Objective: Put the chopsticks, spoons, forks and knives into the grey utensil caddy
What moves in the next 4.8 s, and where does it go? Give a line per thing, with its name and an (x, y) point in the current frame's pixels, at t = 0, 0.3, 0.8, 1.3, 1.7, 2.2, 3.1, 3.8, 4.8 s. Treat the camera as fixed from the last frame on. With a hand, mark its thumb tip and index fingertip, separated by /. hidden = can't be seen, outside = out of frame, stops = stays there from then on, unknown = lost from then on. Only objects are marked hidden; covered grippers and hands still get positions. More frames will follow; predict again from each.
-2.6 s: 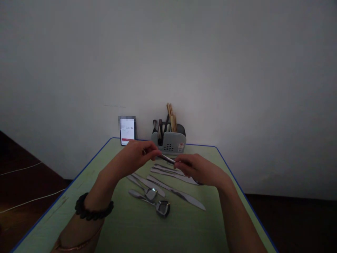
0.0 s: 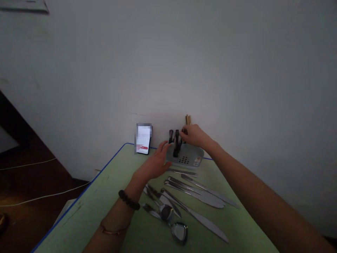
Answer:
round-bowled steel spoon: (179, 138) (181, 137) (189, 138) (191, 129) (177, 142) hidden hidden hidden hidden
left hand: (170, 161)/(173, 144) (171, 162)/(173, 143) (172, 147)/(175, 146) (172, 152)/(170, 144) (170, 156)/(169, 146) (170, 158)/(169, 148) (167, 187)/(171, 177) (164, 191)/(167, 183) (157, 189)/(159, 183)
right hand: (180, 132)/(182, 136) (183, 130)/(184, 133) (197, 129)/(195, 134) (196, 120)/(196, 125) (179, 137)/(179, 137) (186, 139)/(184, 134) (202, 188)/(199, 180) (199, 190)/(196, 182) (173, 205)/(173, 200)

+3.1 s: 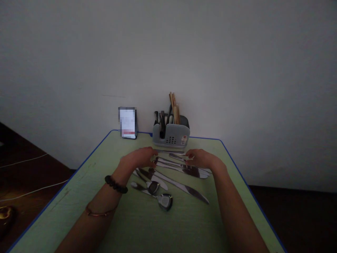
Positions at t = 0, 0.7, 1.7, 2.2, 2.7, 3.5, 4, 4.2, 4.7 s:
square-bowled steel spoon: (146, 180) (146, 180) (150, 179) (163, 175) (176, 171) (188, 144) (181, 142) (181, 141) (182, 139)
left hand: (153, 165)/(158, 156) (151, 169)/(154, 162) (144, 168)/(147, 162) (147, 174)/(151, 169) (154, 166)/(155, 165) (167, 140)/(161, 144) (167, 148)/(165, 154) (168, 156)/(163, 156) (165, 154)/(165, 155)
right hand: (187, 162)/(186, 157) (184, 165)/(183, 158) (159, 179)/(160, 176) (170, 184)/(169, 176) (180, 172)/(177, 173) (185, 143)/(185, 144) (190, 133)/(187, 137) (189, 133)/(186, 136) (195, 127)/(190, 133)

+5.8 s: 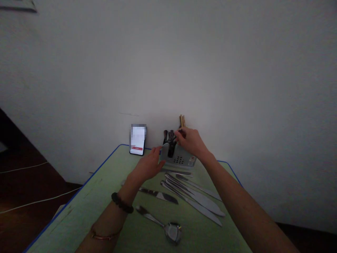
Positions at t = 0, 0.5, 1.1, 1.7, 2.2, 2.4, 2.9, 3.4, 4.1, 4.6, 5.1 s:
square-bowled steel spoon: (174, 139) (168, 141) hidden hidden hidden hidden hidden hidden hidden hidden hidden
square-bowled steel spoon: (158, 223) (158, 223) (158, 223) (158, 223) (160, 221) (162, 212) (177, 182) (185, 185) (200, 196) (199, 187) (193, 179)
left hand: (164, 160)/(162, 148) (164, 162)/(162, 146) (163, 169)/(164, 156) (153, 220)/(156, 213) (155, 221)/(159, 215) (156, 213)/(158, 212) (175, 184)/(173, 185) (178, 179)/(173, 177) (179, 176)/(175, 178) (179, 175)/(177, 177) (186, 188)/(184, 196)
right hand: (175, 133)/(175, 137) (168, 135)/(167, 138) (185, 154)/(179, 150) (179, 192)/(178, 180) (183, 188)/(181, 179) (185, 190)/(182, 182) (184, 190)/(181, 190) (187, 190)/(186, 197) (190, 189)/(190, 197) (194, 182)/(194, 187) (199, 174)/(194, 178)

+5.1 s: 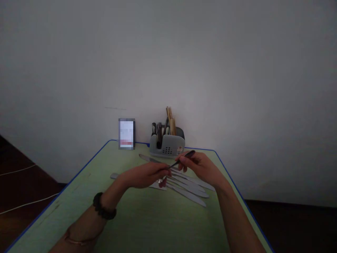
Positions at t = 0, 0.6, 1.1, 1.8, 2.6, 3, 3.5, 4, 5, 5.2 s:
square-bowled steel spoon: (175, 164) (172, 160) (176, 164) (173, 158) (174, 161) (175, 163) (173, 161) (174, 160) (178, 133) (171, 118)
left hand: (169, 172)/(169, 180) (162, 154)/(158, 160) (162, 161)/(160, 167) (163, 167)/(164, 159) (157, 168)/(164, 158) (158, 162)/(162, 161) (162, 166)/(158, 169) (160, 160)/(158, 164) (158, 145)/(155, 149) (154, 139)/(154, 141)
right hand: (179, 158)/(176, 162) (184, 163)/(182, 170) (183, 162)/(183, 170) (186, 159)/(180, 155) (184, 164)/(178, 160) (186, 157)/(182, 161) (186, 156)/(181, 159) (185, 159)/(184, 162) (191, 129)/(189, 130) (175, 113)/(175, 116)

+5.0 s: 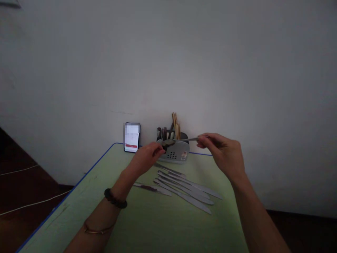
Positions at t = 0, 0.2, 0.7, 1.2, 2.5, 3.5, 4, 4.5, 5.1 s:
square-bowled steel spoon: (185, 140) (178, 124) (167, 137) (163, 138) (163, 138) hidden hidden hidden hidden
steel table knife: (146, 187) (146, 187) (146, 187) (146, 187) (146, 187) (144, 189) (173, 169) (181, 165) (190, 164)
left hand: (165, 151)/(161, 154) (160, 144)/(160, 146) (155, 145)/(158, 138) (156, 146)/(158, 140) (155, 148)/(156, 142) (152, 197)/(156, 188) (176, 169)/(175, 164) (162, 160)/(159, 162) (172, 180)/(177, 179)
right hand: (199, 137)/(197, 138) (183, 120)/(182, 123) (169, 132)/(170, 133) (162, 132)/(162, 134) (161, 131)/(161, 130) (186, 187)/(182, 175) (184, 186)/(180, 172) (200, 170)/(196, 167) (194, 148)/(193, 155)

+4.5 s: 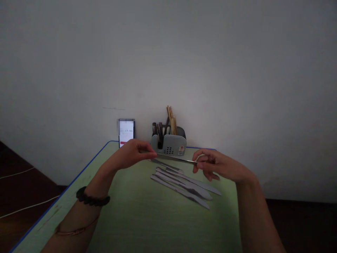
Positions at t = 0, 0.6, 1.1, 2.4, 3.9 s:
steel table knife: (177, 160) (187, 158) (189, 155) (190, 147) (186, 148)
left hand: (157, 155)/(154, 158) (169, 175)/(175, 174) (162, 182)/(171, 176) (167, 162)/(162, 171) (171, 159)/(171, 154)
right hand: (197, 163)/(194, 161) (190, 141)/(190, 149) (190, 141)/(190, 149) (205, 130)/(202, 137) (205, 142)/(204, 138)

